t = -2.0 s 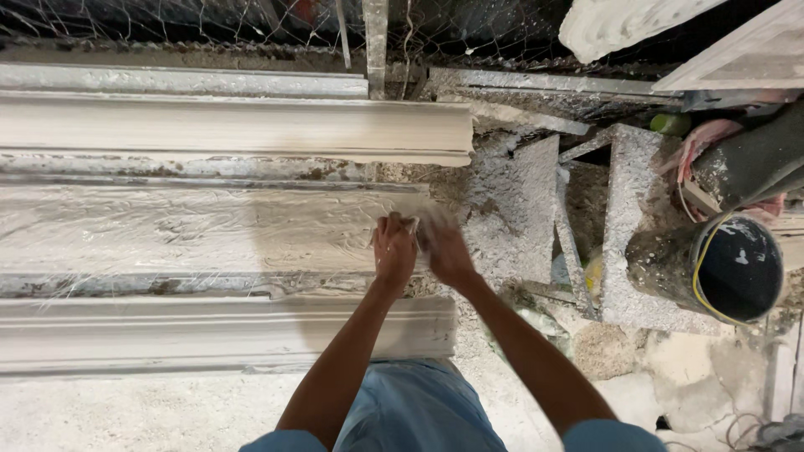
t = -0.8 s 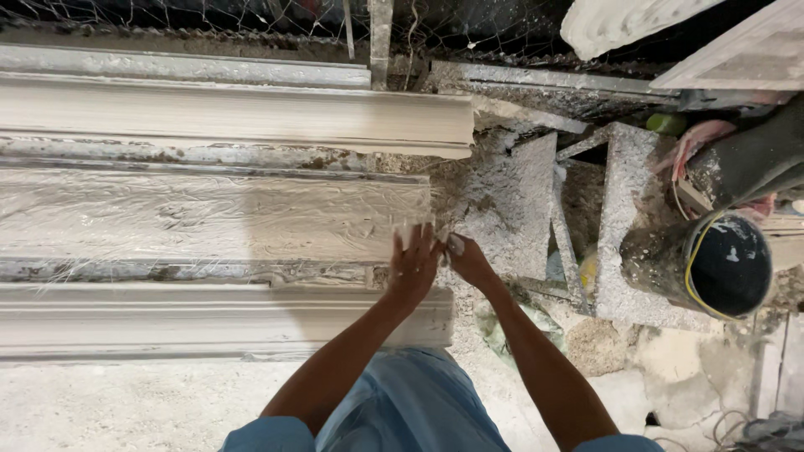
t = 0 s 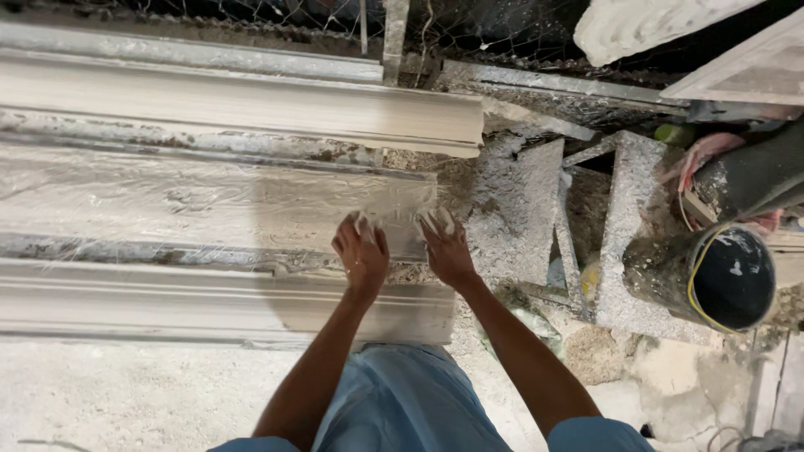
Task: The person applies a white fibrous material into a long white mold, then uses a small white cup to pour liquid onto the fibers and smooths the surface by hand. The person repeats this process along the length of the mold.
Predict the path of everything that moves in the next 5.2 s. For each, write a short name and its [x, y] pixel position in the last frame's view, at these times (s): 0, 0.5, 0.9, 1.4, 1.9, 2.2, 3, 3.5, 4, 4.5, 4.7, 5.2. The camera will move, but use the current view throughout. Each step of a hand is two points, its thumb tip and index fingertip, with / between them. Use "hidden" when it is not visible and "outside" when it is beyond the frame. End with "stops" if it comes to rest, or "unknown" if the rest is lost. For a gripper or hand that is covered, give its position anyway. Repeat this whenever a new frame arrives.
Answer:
left hand: [389, 224]/[380, 213] [413, 283]/[413, 263] [419, 280]/[424, 265] [375, 279]/[362, 264] [272, 263]/[259, 250] [199, 252]/[179, 236] [47, 223]/[50, 222] [46, 237]/[27, 221] outside outside outside outside
right hand: [422, 240]/[414, 210] [423, 238]/[441, 195] [417, 243]/[421, 204] [375, 261]/[361, 222] [256, 244]/[223, 216] [181, 235]/[143, 207] [92, 207]/[64, 163] [28, 211]/outside outside outside outside outside

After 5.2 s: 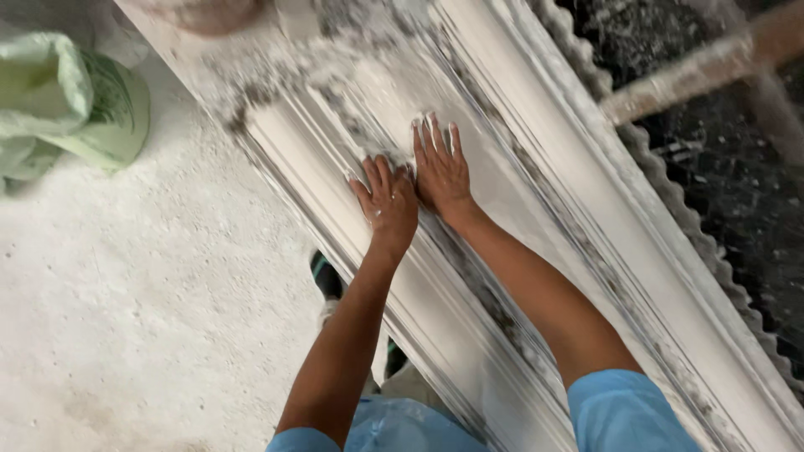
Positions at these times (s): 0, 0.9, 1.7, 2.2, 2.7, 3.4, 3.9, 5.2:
left hand: [404, 184]/[399, 156] [389, 17]/[385, 1] [538, 327]/[544, 317] outside outside outside outside outside
right hand: [404, 157]/[411, 110] [406, 71]/[445, 58] [591, 323]/[617, 304] outside/[726, 442] outside outside outside outside

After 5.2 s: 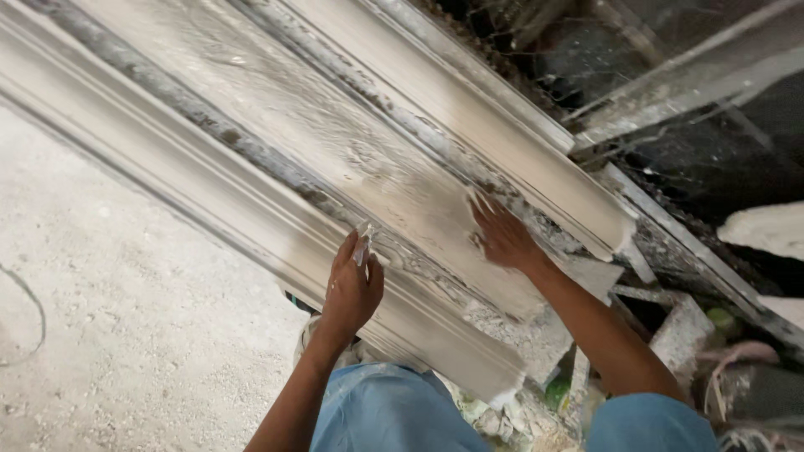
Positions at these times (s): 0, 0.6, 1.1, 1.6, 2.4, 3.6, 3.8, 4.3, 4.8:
left hand: [374, 259]/[365, 236] [381, 271]/[376, 248] [370, 277]/[359, 255] [363, 288]/[351, 262] [344, 278]/[332, 254] [101, 170]/[94, 134] [70, 152]/[62, 118] outside outside
right hand: [470, 236]/[469, 195] [494, 295]/[509, 254] [476, 275]/[486, 236] [410, 232]/[414, 188] [393, 207]/[399, 168] [248, 96]/[270, 61] [240, 94]/[272, 62] [165, 40]/outside [117, 19]/outside

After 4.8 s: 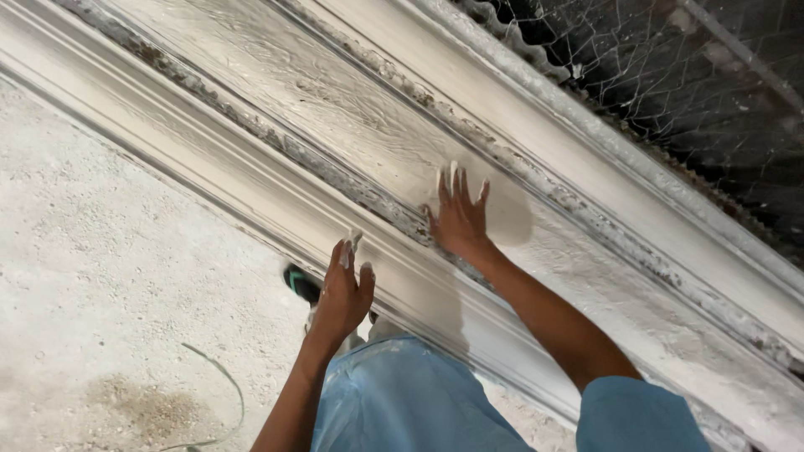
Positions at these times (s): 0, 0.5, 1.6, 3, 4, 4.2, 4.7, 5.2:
left hand: [367, 267]/[350, 240] [285, 231]/[274, 203] [153, 151]/[153, 119] [196, 109]/[205, 81] [130, 93]/[128, 70] [126, 93]/[126, 71] [90, 78]/[86, 55] [18, 73]/[1, 37]
right hand: [424, 210]/[443, 169] [334, 130]/[337, 87] [368, 126]/[407, 112] [352, 137]/[394, 131] [186, 48]/[217, 21] [171, 42]/[211, 19] [223, 67]/[239, 29] outside

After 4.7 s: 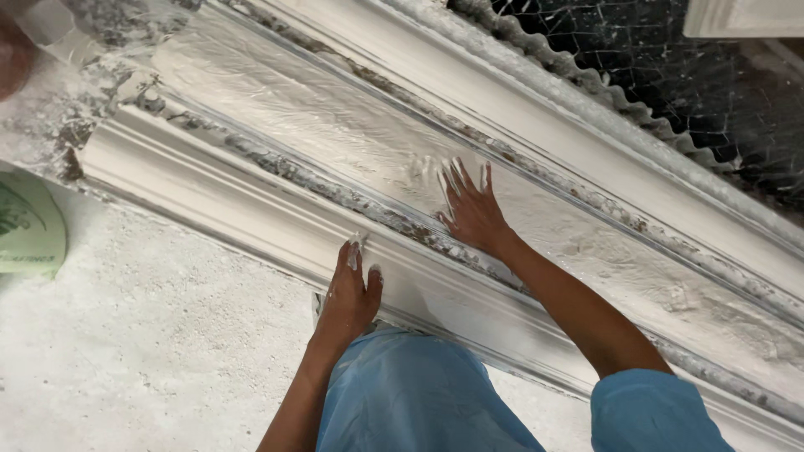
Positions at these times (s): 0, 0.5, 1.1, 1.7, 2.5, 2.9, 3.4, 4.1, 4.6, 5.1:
left hand: [377, 269]/[356, 242] [335, 285]/[311, 253] [348, 264]/[327, 237] [338, 262]/[313, 237] [365, 149]/[361, 139] [239, 225]/[232, 221] [210, 294]/[180, 285] [272, 204]/[244, 187] [350, 131]/[356, 113] [450, 157]/[453, 140]
right hand: [433, 211]/[441, 173] [317, 141]/[308, 99] [366, 139]/[367, 117] [354, 124]/[358, 107] [382, 138]/[374, 127] [416, 139]/[407, 131] [410, 187]/[421, 157] [424, 186]/[433, 163] [441, 226]/[461, 233] [478, 215]/[465, 214]

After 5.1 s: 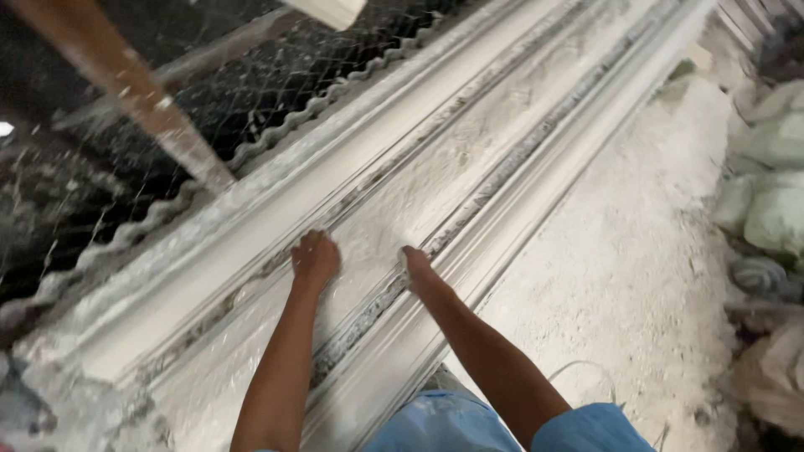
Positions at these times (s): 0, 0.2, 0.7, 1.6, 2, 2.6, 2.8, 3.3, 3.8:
left hand: [340, 238]/[326, 229] [340, 236]/[328, 237] [334, 238]/[322, 245] [338, 235]/[323, 238] [334, 221]/[318, 227] [334, 220]/[316, 225] [335, 220]/[320, 227] [338, 232]/[327, 226] [367, 229]/[351, 232]
right hand: [394, 232]/[389, 240] [404, 241]/[411, 255] [404, 242]/[403, 246] [406, 237]/[392, 245] [405, 240]/[394, 246] [401, 233]/[395, 245] [404, 231]/[392, 239] [401, 240]/[400, 239] [432, 167]/[427, 160]

